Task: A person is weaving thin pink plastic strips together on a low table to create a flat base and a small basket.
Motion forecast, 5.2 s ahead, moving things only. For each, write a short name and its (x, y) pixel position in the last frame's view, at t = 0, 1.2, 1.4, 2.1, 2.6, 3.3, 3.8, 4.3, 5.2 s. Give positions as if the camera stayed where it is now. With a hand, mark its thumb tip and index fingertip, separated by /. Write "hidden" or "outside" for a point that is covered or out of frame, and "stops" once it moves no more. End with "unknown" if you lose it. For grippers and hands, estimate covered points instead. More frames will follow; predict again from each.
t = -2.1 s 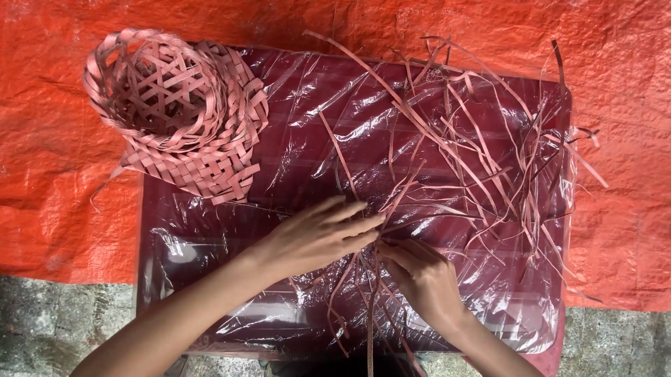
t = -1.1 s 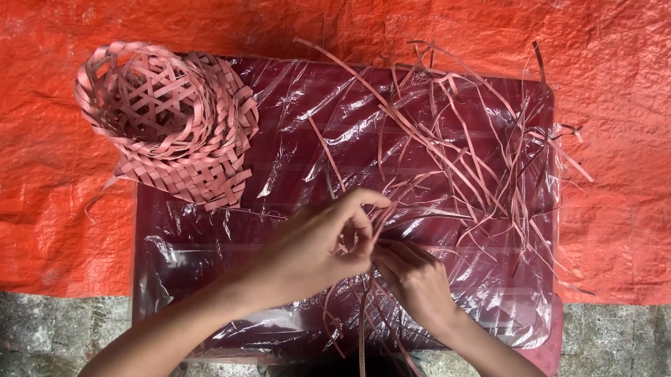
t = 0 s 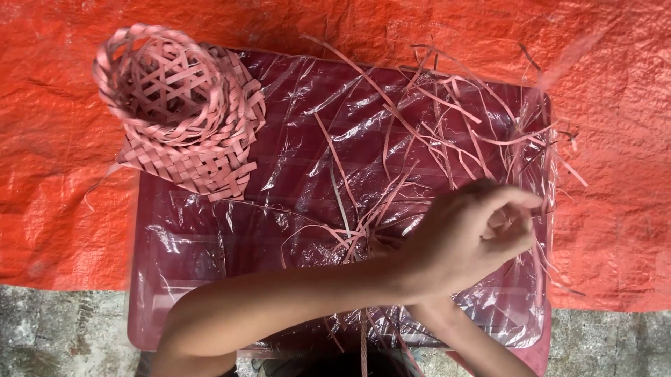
left hand: (527, 230)/(537, 206) (326, 231)/(364, 236) (318, 230)/(357, 239) (311, 242)/(339, 245) (311, 244)/(356, 237) (310, 246)/(335, 248) (305, 245)/(341, 245) (312, 250)/(337, 248) (317, 252)/(325, 255)
right hand: (397, 254)/(397, 264) (405, 260)/(375, 240) (391, 249)/(374, 241) (379, 256)/(370, 235) (384, 254)/(376, 241) (367, 270)/(361, 250) (381, 269)/(366, 252) (378, 268)/(363, 261) (362, 274)/(366, 267)

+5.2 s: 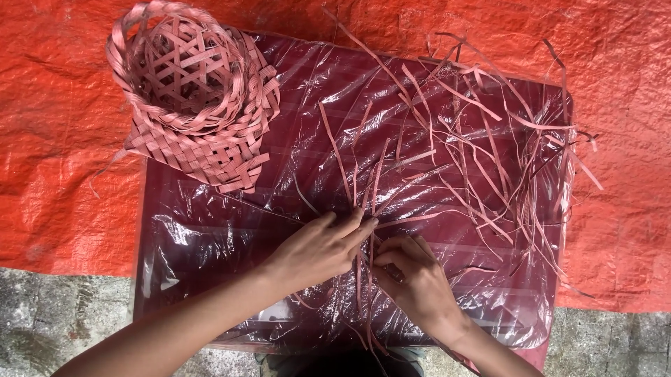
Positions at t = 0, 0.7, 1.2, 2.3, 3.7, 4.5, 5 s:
left hand: (326, 249)/(333, 253) (326, 249)/(339, 251) (362, 255)/(352, 250) (351, 258)/(355, 261) (340, 248)/(378, 229) (365, 255)/(371, 219) (344, 243)/(367, 228)
right hand: (373, 274)/(376, 267) (380, 269)/(381, 263) (383, 262)/(387, 259) (388, 284)/(386, 264) (426, 267)/(418, 248) (394, 325)/(393, 304) (375, 292)/(371, 275)

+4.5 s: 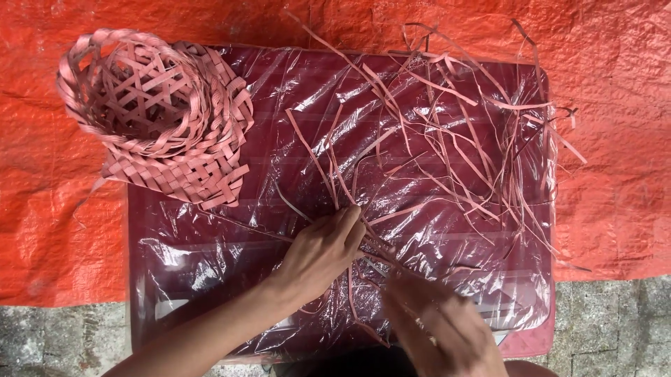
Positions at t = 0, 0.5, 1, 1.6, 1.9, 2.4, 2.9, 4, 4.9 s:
partly woven bunch of pink strips: (360, 228) (359, 230) (358, 226) (356, 220) (357, 221) (348, 226) stops
left hand: (356, 250)/(357, 214) (334, 240)/(354, 223) (332, 240)/(355, 225) (341, 253)/(352, 208) (330, 253)/(353, 202) (344, 225)/(333, 190) (314, 235)/(341, 203) (333, 229)/(337, 195) (327, 265)/(341, 251)
right hand: (383, 316)/(379, 295) (367, 286)/(361, 269) (377, 273)/(360, 248) (364, 262)/(354, 235) (363, 262)/(352, 235) (358, 262)/(348, 236) (349, 257)/(345, 232) (346, 261)/(344, 232) (370, 262)/(352, 237)

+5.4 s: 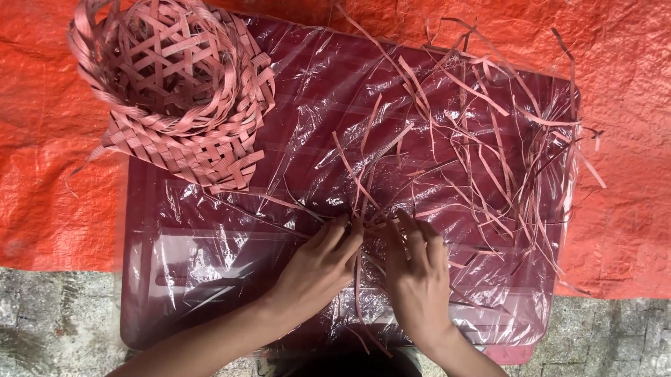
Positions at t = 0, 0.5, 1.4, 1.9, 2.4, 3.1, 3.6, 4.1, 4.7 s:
left hand: (337, 255)/(352, 243) (338, 259)/(352, 246) (334, 254)/(354, 234) (341, 253)/(365, 227) (341, 257)/(360, 239) (343, 266)/(368, 236) (339, 271)/(365, 243) (334, 272)/(363, 245) (338, 270)/(353, 255)
right hand: (393, 244)/(386, 221) (395, 237)/(386, 230) (382, 254)/(374, 241) (380, 247)/(376, 240) (382, 244)/(372, 235) (382, 251)/(375, 241) (408, 247)/(407, 227) (403, 254)/(394, 242) (393, 260)/(381, 243)

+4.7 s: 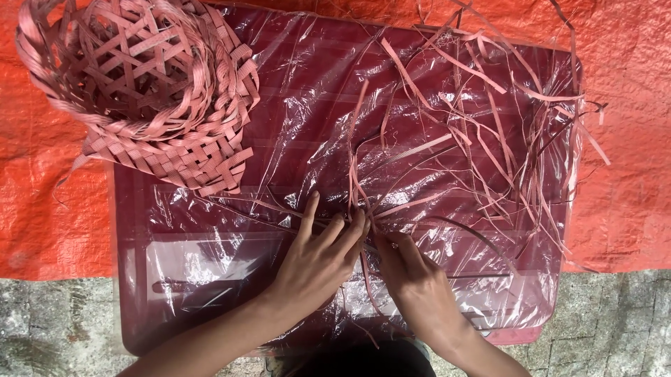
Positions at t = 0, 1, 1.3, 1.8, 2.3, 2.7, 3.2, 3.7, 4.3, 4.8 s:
left hand: (337, 264)/(351, 249) (336, 267)/(374, 227) stops
right hand: (392, 251)/(378, 235) (397, 273)/(383, 259) (380, 287)/(374, 275) (376, 278)/(372, 260) (377, 269)/(373, 259) (384, 272)/(370, 262) (411, 273)/(405, 264) (402, 256)/(395, 248) (587, 255)/(570, 245) (495, 247)/(494, 252)

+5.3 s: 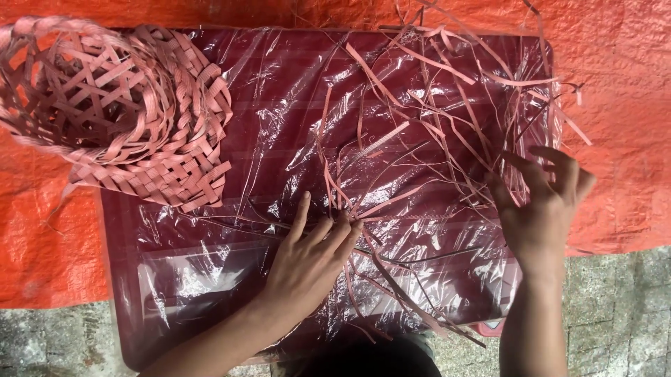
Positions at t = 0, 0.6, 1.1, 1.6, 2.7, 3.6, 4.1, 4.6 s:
long pink plastic strip: hidden hidden hidden hidden (364, 68) (366, 79) (359, 69) (471, 58)
right hand: (483, 176)/(510, 151) (478, 147)/(472, 146) outside/(648, 153) (506, 142)/(519, 132) (500, 186)/(498, 178) (396, 119)/(407, 121) (384, 125)/(397, 126) (496, 152)/(491, 153)

